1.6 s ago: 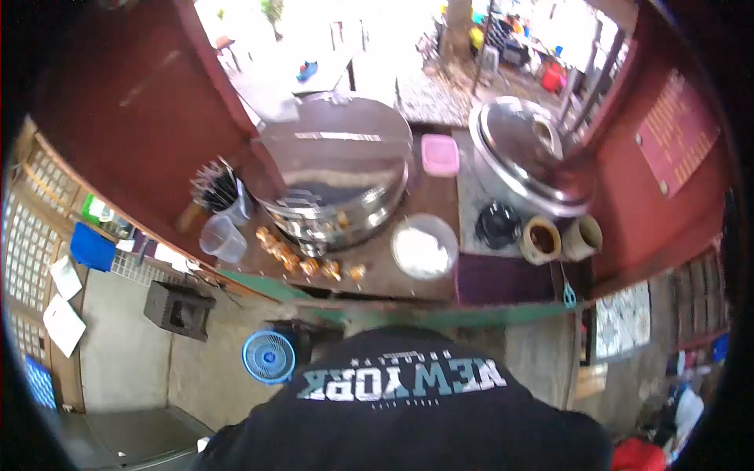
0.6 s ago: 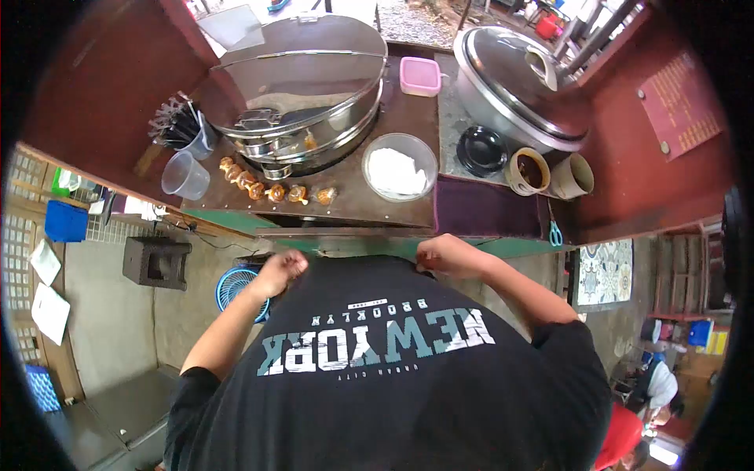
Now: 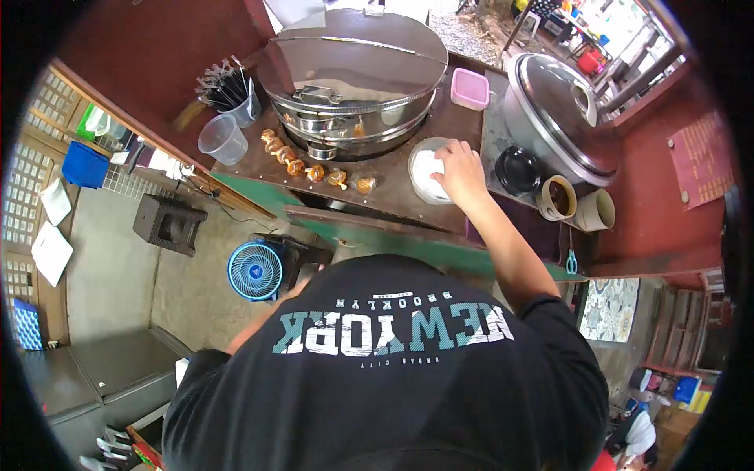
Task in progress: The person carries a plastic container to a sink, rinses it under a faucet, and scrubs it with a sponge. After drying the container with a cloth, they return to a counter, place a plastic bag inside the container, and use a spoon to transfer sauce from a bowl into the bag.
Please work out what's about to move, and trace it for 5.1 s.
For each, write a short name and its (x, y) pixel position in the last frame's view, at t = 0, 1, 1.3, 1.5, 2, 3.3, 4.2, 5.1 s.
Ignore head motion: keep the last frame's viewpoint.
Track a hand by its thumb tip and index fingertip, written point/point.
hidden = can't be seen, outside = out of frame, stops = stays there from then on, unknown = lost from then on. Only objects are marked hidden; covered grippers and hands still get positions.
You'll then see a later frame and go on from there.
clear round plastic container of white bags: (434, 172) (461, 147) stops
cream tub of chili sauce: (557, 198) (557, 198) (557, 198) (560, 197) (555, 194) (514, 211) (528, 218) (528, 218)
left hand: (321, 284)/(315, 287) (295, 290)/(290, 290) (309, 265)/(303, 264) (338, 241)/(342, 242) (389, 244)/(388, 246) (460, 182)/(464, 172) (454, 150)/(452, 145) (448, 137)/(433, 139)
right hand: (437, 169)/(442, 158) (489, 169)/(491, 170) (534, 196)/(533, 202) (566, 203)/(584, 199) (551, 202)/(580, 181) (509, 229)/(534, 191) (566, 228)/(571, 201) (476, 166)/(478, 160)

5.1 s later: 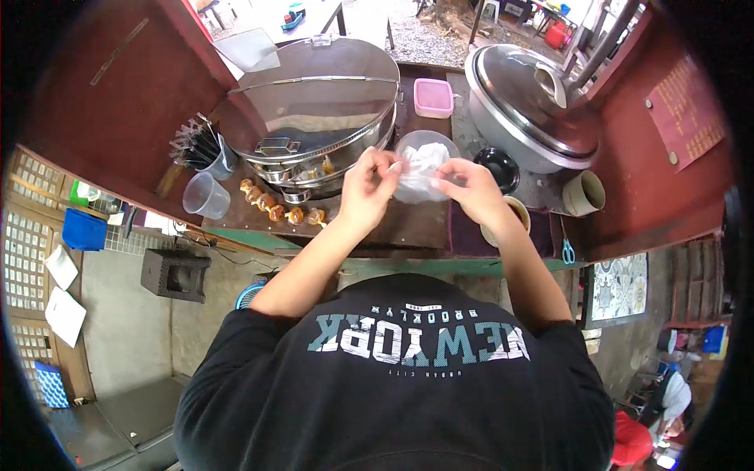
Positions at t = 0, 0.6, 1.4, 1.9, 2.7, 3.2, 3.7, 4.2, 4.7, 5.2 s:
small clear plastic bag: (417, 183) (395, 215) (403, 225) (392, 227) (403, 232) (416, 231) (413, 228) (418, 223) (411, 225) (411, 252)
left hand: (402, 167)/(387, 172) (369, 189)/(366, 198) (391, 226)/(383, 220) (394, 243)/(391, 224) (373, 227)/(379, 209) (386, 233)/(398, 212) (390, 232)/(391, 210) (382, 226)/(396, 211) (391, 226)/(387, 213) (402, 229)/(403, 205)
right hand: (437, 187)/(440, 179) (442, 209)/(437, 208) (423, 225)/(430, 227) (399, 250)/(398, 216) (435, 235)/(434, 240) (439, 232)/(441, 221) (439, 224)/(429, 215) (443, 225)/(448, 218) (440, 228)/(445, 217) (440, 236)/(435, 228)

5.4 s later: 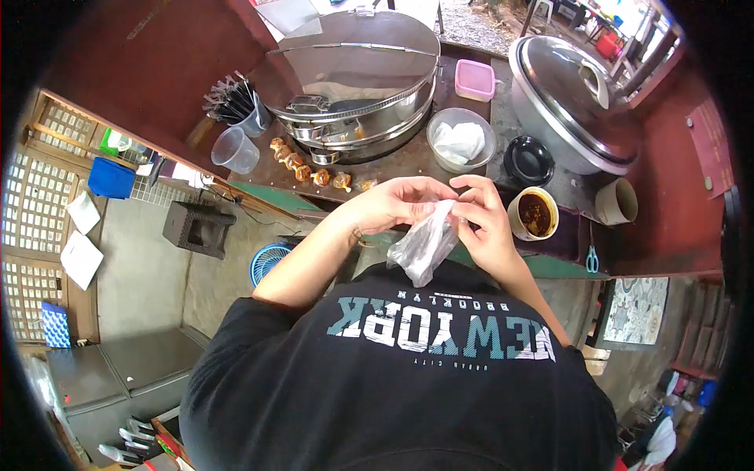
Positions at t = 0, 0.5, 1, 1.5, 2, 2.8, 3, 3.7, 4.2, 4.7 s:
small clear plastic bag: (425, 241) (445, 233) (451, 224) (447, 207) (438, 173) (431, 197) (417, 191) (414, 173) (454, 176) (492, 202)
left hand: (432, 206)/(450, 192) (446, 211)/(443, 199) (433, 201)/(444, 191) (444, 197)/(451, 177) (450, 181)/(444, 155) (428, 188)/(441, 173) (410, 172)/(424, 160) (412, 160)/(420, 147) (455, 178)/(460, 157) (492, 189)/(508, 186)
right hand: (454, 219)/(451, 209) (457, 218)/(458, 202) (448, 229)/(455, 185) (444, 218)/(455, 171) (437, 223)/(436, 202) (476, 169)/(454, 157) (450, 195)/(438, 181) (444, 230)/(442, 199) (439, 234)/(447, 203) (531, 225)/(534, 216)

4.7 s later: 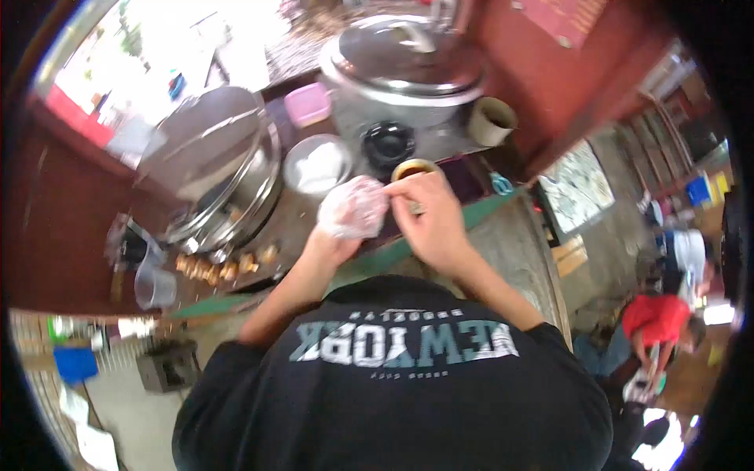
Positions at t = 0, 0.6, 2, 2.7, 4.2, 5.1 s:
small clear plastic bag: (353, 207) (343, 221) (335, 229) (337, 222) (371, 211) (372, 210)
metal spoon: hidden hidden hidden (421, 193) (433, 180) (431, 187)
left hand: (348, 196)/(365, 183) (348, 203)/(362, 193) (334, 219)/(358, 202) (325, 212)/(344, 198) (365, 203)/(376, 191) (367, 202)/(380, 191)
right hand: (396, 203)/(393, 194) (365, 223)/(358, 203) (354, 252)/(348, 227) (408, 219)/(411, 204) (452, 181)/(447, 179) (462, 186)/(453, 185)

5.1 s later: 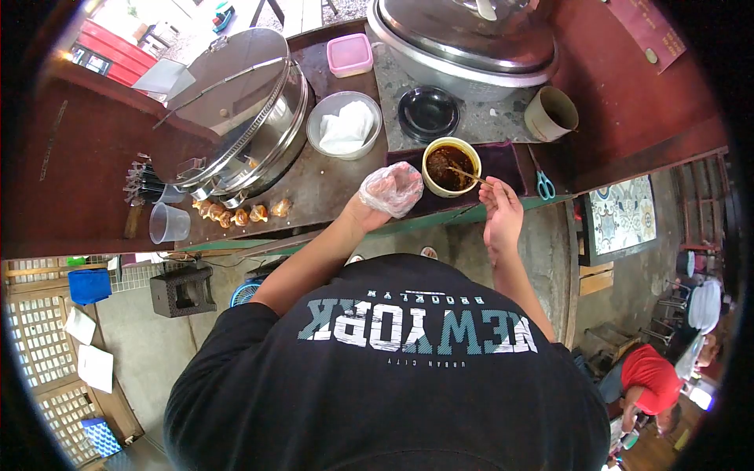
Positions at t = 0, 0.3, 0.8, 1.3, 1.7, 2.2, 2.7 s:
metal spoon: (465, 174) (465, 173) (467, 176) (468, 175) (447, 176) (418, 189) (441, 176)
left hand: (387, 179)/(405, 168) (389, 177)/(408, 166) (390, 170)/(409, 165) (389, 169)/(409, 163) (392, 169)/(411, 163) stops
right hand: (499, 183)/(490, 179) (504, 188)/(495, 182) (506, 190)/(497, 185) (506, 190)/(498, 185) (488, 187)/(478, 182) (439, 218)/(434, 205) (489, 190)/(479, 184)

